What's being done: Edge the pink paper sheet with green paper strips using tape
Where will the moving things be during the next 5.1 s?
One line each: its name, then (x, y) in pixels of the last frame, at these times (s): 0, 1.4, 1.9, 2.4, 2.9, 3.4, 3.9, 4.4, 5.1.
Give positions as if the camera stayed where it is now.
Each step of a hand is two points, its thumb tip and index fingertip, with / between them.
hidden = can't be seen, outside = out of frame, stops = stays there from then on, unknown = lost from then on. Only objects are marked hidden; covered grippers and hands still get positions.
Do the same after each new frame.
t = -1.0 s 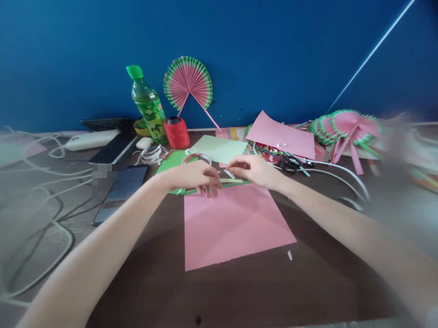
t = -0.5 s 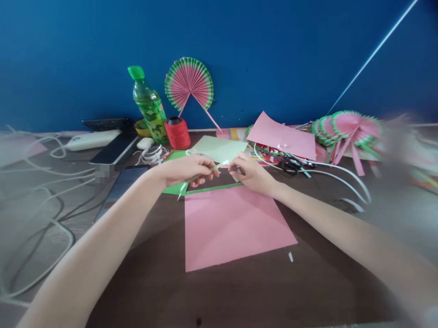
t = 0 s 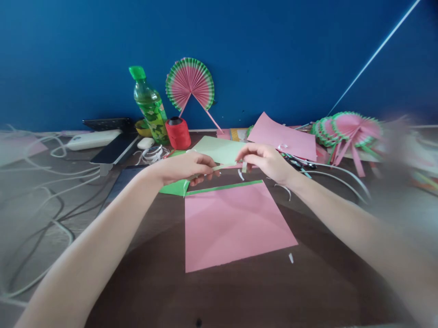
pale green paper strip: (207, 171) (205, 170) (202, 168) (209, 183) (215, 186) (203, 161) (200, 162) stops
left hand: (215, 175)/(218, 177) (216, 157)/(219, 168) (222, 159)/(217, 172) (232, 171)/(231, 186) (235, 177)/(240, 191) (228, 163)/(226, 166) (231, 162)/(231, 157) (229, 164)/(236, 156) (229, 164)/(233, 157)
right hand: (243, 160)/(238, 161) (242, 173)/(243, 176) (248, 176)/(246, 177) (249, 166)/(246, 170) (243, 170)/(242, 167) (246, 159)/(246, 162) (253, 157)/(251, 165) (253, 158)/(251, 167) (251, 160)/(246, 168)

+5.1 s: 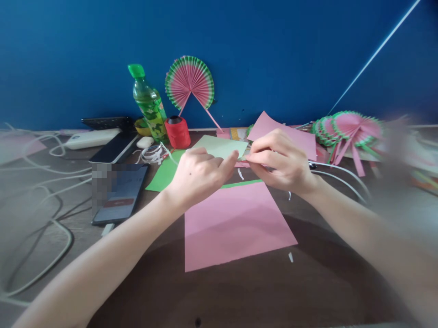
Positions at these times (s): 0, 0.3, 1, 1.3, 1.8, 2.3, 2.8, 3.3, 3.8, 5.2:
pale green paper strip: (198, 161) (199, 161) (199, 162) (199, 163) (210, 182) (210, 198) (211, 199) (209, 200) (209, 196) (215, 201)
left hand: (228, 163)/(233, 156) (229, 163)/(231, 163) (228, 163)/(229, 166) (227, 164)/(229, 167) (231, 182)/(233, 186) (241, 187)/(243, 199) (242, 179)/(243, 194) (241, 171)/(243, 187) (242, 173)/(240, 186) (238, 165)/(242, 181)
right hand: (251, 159)/(246, 167) (250, 159)/(248, 167) (248, 160)/(246, 167) (247, 161)/(244, 168) (241, 178)/(243, 180) (250, 183)/(252, 185) (242, 174)/(243, 178) (244, 162)/(248, 173) (239, 167)/(246, 172) (243, 156)/(241, 164)

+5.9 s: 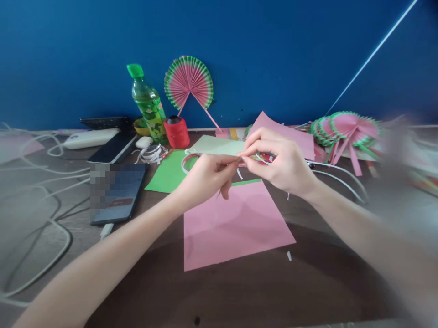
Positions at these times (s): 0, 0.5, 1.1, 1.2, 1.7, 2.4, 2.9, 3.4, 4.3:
pale green paper strip: (216, 199) (215, 198) (215, 199) (215, 199) (211, 200) (206, 195) (204, 186) (210, 191) (207, 191)
small white tape backing piece: hidden hidden hidden hidden hidden (249, 145) (267, 141) hidden hidden
left hand: (236, 166)/(241, 182) (236, 165)/(242, 178) (237, 167)/(246, 172) (237, 167)/(245, 176) (238, 167)/(244, 180) (229, 164)/(239, 172) (231, 173)/(234, 184) (232, 189)/(233, 198) (231, 187)/(231, 198)
right hand: (245, 158)/(242, 164) (243, 157)/(243, 164) (245, 158)/(245, 164) (245, 157)/(245, 164) (243, 158)/(244, 165) (256, 142)/(257, 147) (267, 144)/(265, 146) (240, 166)/(237, 183) (243, 189)/(240, 188)

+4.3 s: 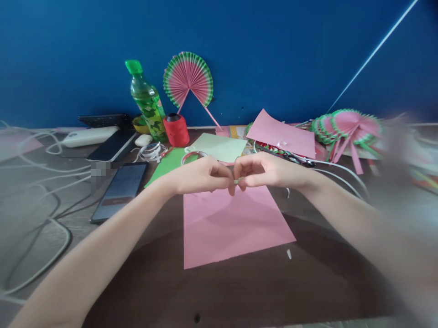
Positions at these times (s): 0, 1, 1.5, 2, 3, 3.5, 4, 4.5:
pale green paper strip: (207, 189) (209, 179) (210, 189) (215, 185) (220, 190) (221, 191) (223, 189) (224, 188)
left hand: (231, 185)/(231, 196) (230, 170)/(223, 185) (220, 186)/(223, 187) (212, 191)/(224, 181) (204, 194)/(202, 195) (202, 197)/(203, 191) (198, 193)/(196, 194) (196, 192)/(194, 193)
right hand: (243, 187)/(239, 186) (245, 171)/(239, 170) (246, 171)/(242, 168) (250, 174)/(253, 172) (251, 188)/(257, 186) (257, 186)/(264, 183) stops

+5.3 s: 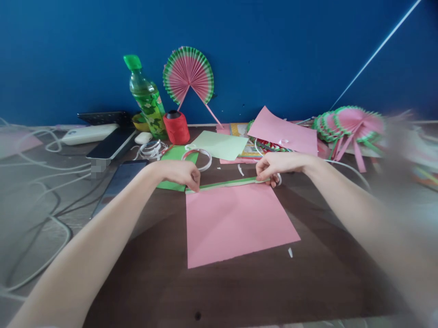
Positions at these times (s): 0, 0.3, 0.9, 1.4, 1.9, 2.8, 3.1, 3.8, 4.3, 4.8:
left hand: (199, 191)/(194, 192) (198, 192)/(193, 191) (197, 192)/(192, 192) (196, 193)/(192, 191) (196, 192)/(190, 191) (196, 192)/(188, 189) (193, 192)/(187, 189) (193, 192)/(186, 189) stops
right hand: (256, 183)/(264, 181) (256, 184)/(263, 181) (255, 183)/(262, 181) (256, 182)/(263, 181) (256, 183)/(263, 181) (256, 183)/(262, 181) (256, 184)/(262, 181) (256, 184)/(262, 180) (257, 184)/(265, 180) (263, 183)/(277, 176)

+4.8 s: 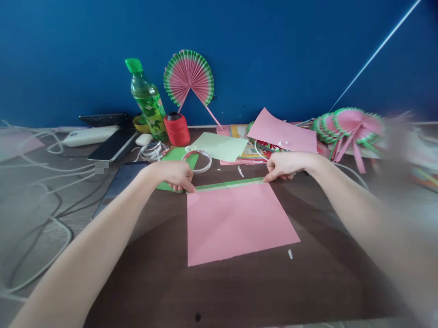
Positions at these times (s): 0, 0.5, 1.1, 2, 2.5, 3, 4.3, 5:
pink paper sheet with green edge: (237, 220) (238, 221) (240, 221) (241, 220) (235, 217) (236, 229) (229, 214) (227, 174)
pale green paper strip: (226, 187) (226, 188) (228, 187) (230, 187) (228, 182) (232, 190) (226, 182) (223, 150)
left hand: (194, 194)/(184, 190) (194, 194)/(184, 189) (189, 194)/(180, 189) (203, 196)/(206, 186) (206, 189)/(208, 185) (236, 192)/(220, 196) (202, 185)/(196, 187) (194, 155)/(194, 152)
right hand: (263, 184)/(276, 177) (252, 184)/(270, 179) (255, 185)/(270, 179) (263, 186)/(260, 179) (244, 181)/(249, 183) (234, 194)/(238, 197) (254, 184)/(256, 185) (253, 151)/(250, 147)

